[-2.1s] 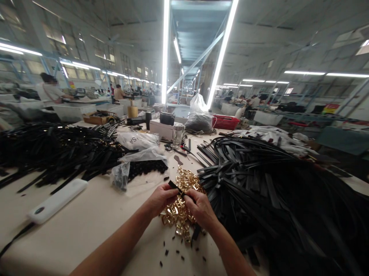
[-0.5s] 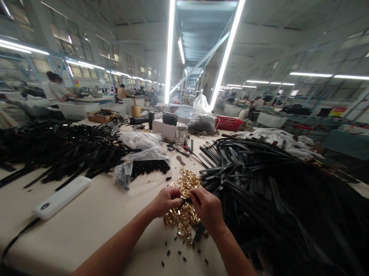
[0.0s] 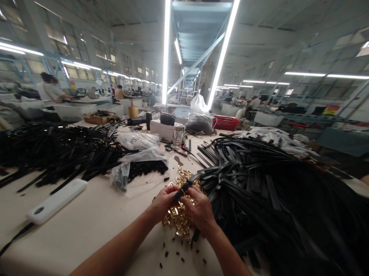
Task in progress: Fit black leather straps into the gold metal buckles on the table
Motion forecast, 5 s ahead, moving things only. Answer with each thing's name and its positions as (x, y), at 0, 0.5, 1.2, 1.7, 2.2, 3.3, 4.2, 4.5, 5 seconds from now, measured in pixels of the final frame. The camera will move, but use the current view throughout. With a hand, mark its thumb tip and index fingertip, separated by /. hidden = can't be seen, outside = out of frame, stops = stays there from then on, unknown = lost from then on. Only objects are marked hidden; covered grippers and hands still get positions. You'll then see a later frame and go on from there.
black leather strap: (183, 190) (187, 183) (191, 173) (199, 173) (198, 173) (194, 175) (184, 180) (185, 180) (181, 182)
gold metal buckle: (182, 191) (186, 190) (192, 183) (199, 179) (198, 180) (194, 183) hidden hidden hidden
left hand: (182, 193)/(182, 193) (186, 196)/(188, 198) (164, 185)/(164, 185) (137, 174)/(142, 173) (144, 171)/(148, 165) (145, 183)/(147, 182) (175, 186)/(173, 189) (177, 189)/(174, 191) (179, 192)/(179, 187)
right hand: (181, 198)/(180, 192) (184, 193)/(179, 189) (192, 189)/(190, 191) (196, 186)/(195, 190) (196, 186)/(195, 189) (192, 188)/(191, 193) (184, 194)/(184, 200) (185, 193)/(184, 198) (183, 196)/(183, 202)

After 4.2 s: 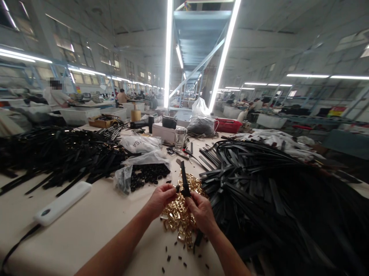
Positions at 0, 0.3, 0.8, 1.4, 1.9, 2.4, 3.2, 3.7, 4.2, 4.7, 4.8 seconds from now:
black leather strap: (185, 183) (186, 183) (182, 185) (179, 192) (180, 189) (175, 190) (174, 191) (176, 196) (176, 199) (175, 197) (174, 196)
small black keeper loop: (178, 189) (179, 190) (181, 191) hidden hidden (182, 195) (181, 198) stops
left hand: (177, 189)/(175, 192) (179, 192)/(176, 194) (181, 196)/(180, 190) (182, 204)/(184, 201) (176, 187)/(178, 189) (181, 195)/(180, 193) (182, 197)/(185, 197) (178, 194)/(181, 197) stops
right hand: (186, 197)/(185, 203) (186, 196)/(185, 201) (185, 199)/(184, 205) (184, 205)/(177, 201) (186, 198)/(185, 203) (184, 199)/(183, 204) (184, 201)/(184, 208) stops

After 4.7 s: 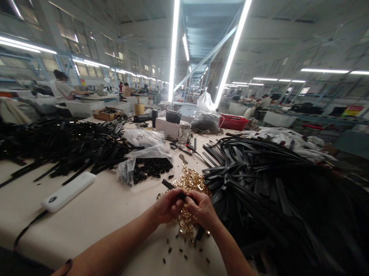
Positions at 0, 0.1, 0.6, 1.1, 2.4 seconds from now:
left hand: (180, 190)/(183, 195) (181, 189)/(184, 195) (183, 190)/(188, 190) (182, 188)/(189, 194) (189, 196)/(189, 194)
right hand: (185, 198)/(185, 205) (186, 198)/(185, 204) (186, 195)/(181, 194) (189, 195)/(185, 194) (192, 192)/(192, 197)

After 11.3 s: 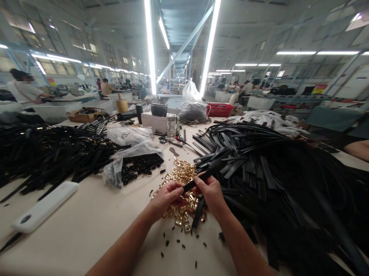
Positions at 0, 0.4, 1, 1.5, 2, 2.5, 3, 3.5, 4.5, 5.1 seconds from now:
black leather strap: (199, 179) (195, 183) (189, 190) (189, 192) (186, 192) (188, 191) (192, 188) (194, 188) (187, 189) (187, 191)
left hand: (183, 189)/(184, 190) (180, 187)/(178, 188) (174, 180)/(172, 181) (177, 184)/(176, 184) (175, 181)/(172, 183) (177, 184)/(175, 171) (164, 176)/(165, 174) (148, 175)/(150, 173) (176, 182)/(174, 184) (179, 189)/(178, 186)
right hand: (193, 177)/(196, 180) (200, 176)/(205, 160) (189, 192)/(190, 192) (182, 193)/(182, 189) (182, 194)/(182, 185) (183, 190)/(181, 189) (188, 188)/(189, 193) (190, 185)/(191, 190) (186, 188)/(184, 191) (182, 194)/(183, 177)

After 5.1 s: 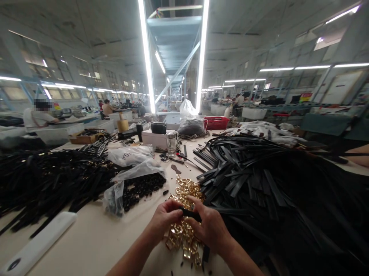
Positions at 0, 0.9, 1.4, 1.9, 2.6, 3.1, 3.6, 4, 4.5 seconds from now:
black leather strap: (193, 215) (191, 218) (214, 224) (207, 222) (204, 219) (197, 221) (192, 211) (183, 215) (191, 207)
left hand: (185, 213)/(183, 210) (172, 200)/(171, 202) (166, 219)/(164, 211) (173, 209)/(170, 217) (177, 206)/(175, 208) (170, 195)/(172, 197) (182, 208)/(178, 207) (176, 202)/(174, 202) (180, 206)/(176, 205)
right hand: (188, 219)/(187, 198) (192, 223)/(193, 226) (208, 203)/(205, 210) (198, 203)/(196, 209) (197, 202)/(194, 209) (190, 208)/(191, 216) (190, 211)/(187, 214) (184, 217)/(182, 221) (193, 205)/(195, 216)

